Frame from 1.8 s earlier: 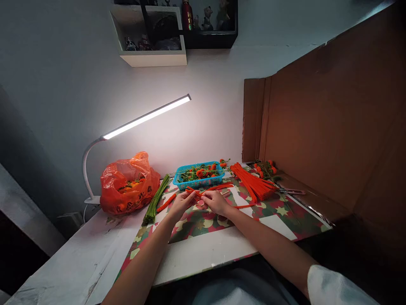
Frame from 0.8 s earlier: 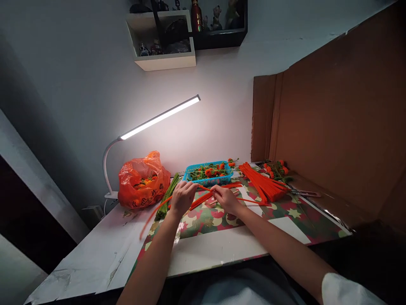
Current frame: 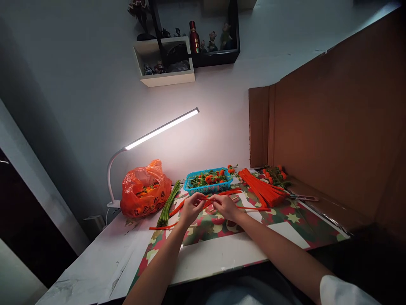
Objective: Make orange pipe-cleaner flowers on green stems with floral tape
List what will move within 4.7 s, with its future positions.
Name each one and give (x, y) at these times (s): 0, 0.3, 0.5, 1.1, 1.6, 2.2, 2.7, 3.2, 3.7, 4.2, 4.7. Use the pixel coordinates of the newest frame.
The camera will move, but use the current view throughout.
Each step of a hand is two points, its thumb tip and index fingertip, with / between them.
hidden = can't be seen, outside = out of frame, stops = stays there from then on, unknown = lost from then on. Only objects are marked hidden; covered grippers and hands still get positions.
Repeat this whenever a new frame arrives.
orange pipe cleaner: (242, 208) (242, 207) (243, 208) (246, 211) (249, 211) (251, 212) (250, 212) (237, 220) (236, 220) (240, 211) (254, 215)
left hand: (206, 200)/(206, 200) (207, 199)/(207, 201) (207, 199)/(206, 201) (211, 202)/(210, 206) (211, 202)/(210, 206) (211, 203)/(210, 206) (211, 202)/(211, 206) (211, 203)/(209, 208) (209, 204)/(209, 207) (210, 207)/(209, 212) (209, 207)/(209, 212)
right hand: (213, 202)/(208, 202) (215, 200)/(212, 204) (216, 200)/(214, 205) (212, 198)/(214, 206) (212, 202)/(212, 207) (212, 202)/(216, 208) (213, 197)/(213, 206) (211, 205)/(216, 207) (212, 204)/(216, 207) (210, 209)/(215, 210) (211, 209)/(214, 211)

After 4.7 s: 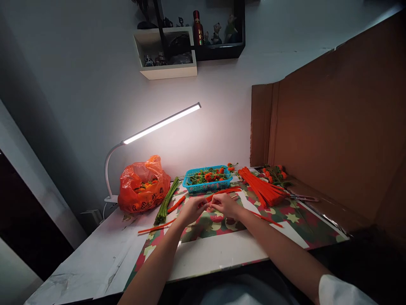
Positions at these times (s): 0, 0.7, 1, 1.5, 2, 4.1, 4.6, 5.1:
orange pipe cleaner: (254, 213) (245, 206) (250, 211) (244, 215) (241, 217) hidden hidden (239, 195)

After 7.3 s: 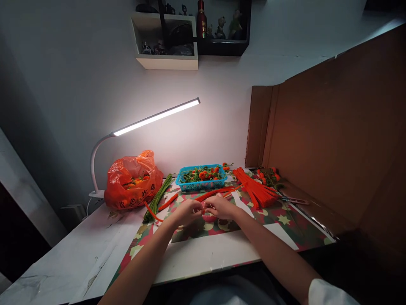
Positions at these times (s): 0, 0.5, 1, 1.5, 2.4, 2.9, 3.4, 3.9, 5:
orange pipe cleaner: (162, 221) (159, 223) (158, 224) (159, 221) (161, 229) (152, 242) (150, 246) (150, 247) (146, 250)
orange pipe cleaner: (230, 193) (227, 189) (224, 184) (232, 188) (225, 169) (229, 175) (225, 174) (232, 179) (212, 180)
left hand: (200, 213)/(201, 217) (203, 210)/(198, 216) (200, 206)/(196, 213) (203, 200)/(201, 208) (204, 200)/(204, 204) (200, 204)/(199, 211) (200, 205)/(198, 212) (201, 205)/(199, 212) (203, 201)/(201, 209)
right hand: (206, 210)/(206, 213) (205, 208)/(205, 210) (202, 204)/(202, 207) (205, 199)/(205, 202) (204, 196)/(206, 199) (205, 202)/(205, 203) (205, 202)/(204, 205) (206, 203)/(205, 204) (203, 200)/(205, 205)

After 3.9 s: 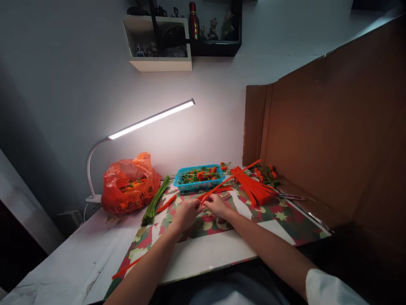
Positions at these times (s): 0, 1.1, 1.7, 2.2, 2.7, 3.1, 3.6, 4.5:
orange pipe cleaner: (149, 250) (146, 253) (191, 206) (190, 206) (146, 254) (150, 248) (176, 233) (176, 235)
orange pipe cleaner: (230, 178) (210, 180) (234, 182) (234, 182) (228, 176) (212, 170) (218, 180) (214, 173)
right hand: (205, 203)/(204, 204) (202, 201)/(203, 205) (208, 192)/(208, 193) (201, 201)/(202, 204) (202, 202)/(202, 205) (202, 205)/(202, 208) (202, 203)/(199, 205) (200, 205)/(201, 208)

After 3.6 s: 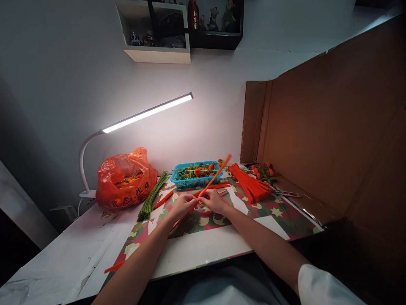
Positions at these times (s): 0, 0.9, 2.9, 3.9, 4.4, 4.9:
orange pipe cleaner: (173, 229) (172, 231) (179, 217) (189, 219) (186, 214) (184, 191)
orange pipe cleaner: (216, 176) (211, 170) (214, 182) (216, 182) (220, 175) (217, 175)
thin wooden stick: (223, 193) (223, 193) (223, 193) (212, 193) (200, 180) (184, 176)
left hand: (199, 200)/(199, 207) (200, 202)/(197, 210) (196, 197)/(199, 204) (199, 195)/(199, 203) (197, 193)/(197, 198) (184, 187)/(183, 193)

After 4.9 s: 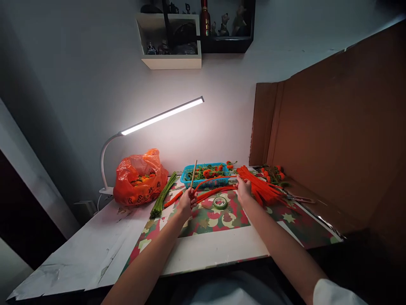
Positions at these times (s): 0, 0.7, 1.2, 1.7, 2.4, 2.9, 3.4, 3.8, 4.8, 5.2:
orange pipe cleaner: (193, 191) (209, 185) (209, 184) (209, 184) (223, 189) (224, 188) (224, 189) (227, 189) (211, 194) (209, 194)
orange pipe cleaner: (225, 177) (231, 176) (233, 174) (235, 177) (273, 182) (277, 182) (274, 182) (269, 181) (246, 183) (247, 183)
thin wooden stick: (193, 177) (204, 179) (201, 177) (203, 177) (215, 185) (217, 185) (217, 187) (221, 189) (217, 195) (214, 196)
left hand: (193, 187)/(192, 193) (200, 190)/(200, 197) (198, 187)/(202, 194) (201, 189)/(203, 195) (203, 193)/(203, 195) (206, 193)/(204, 196) (205, 192)/(204, 197) (206, 193)/(203, 198) (211, 203)/(206, 206) (210, 201)/(206, 204)
right hand: (236, 175)/(243, 181) (200, 210)/(197, 206) (202, 209)/(196, 208) (203, 203)/(199, 204) (207, 197)/(209, 204) (208, 198)/(211, 205) (207, 198)/(210, 206) (207, 199)/(207, 201) (208, 201)/(210, 203) (207, 199)/(211, 202)

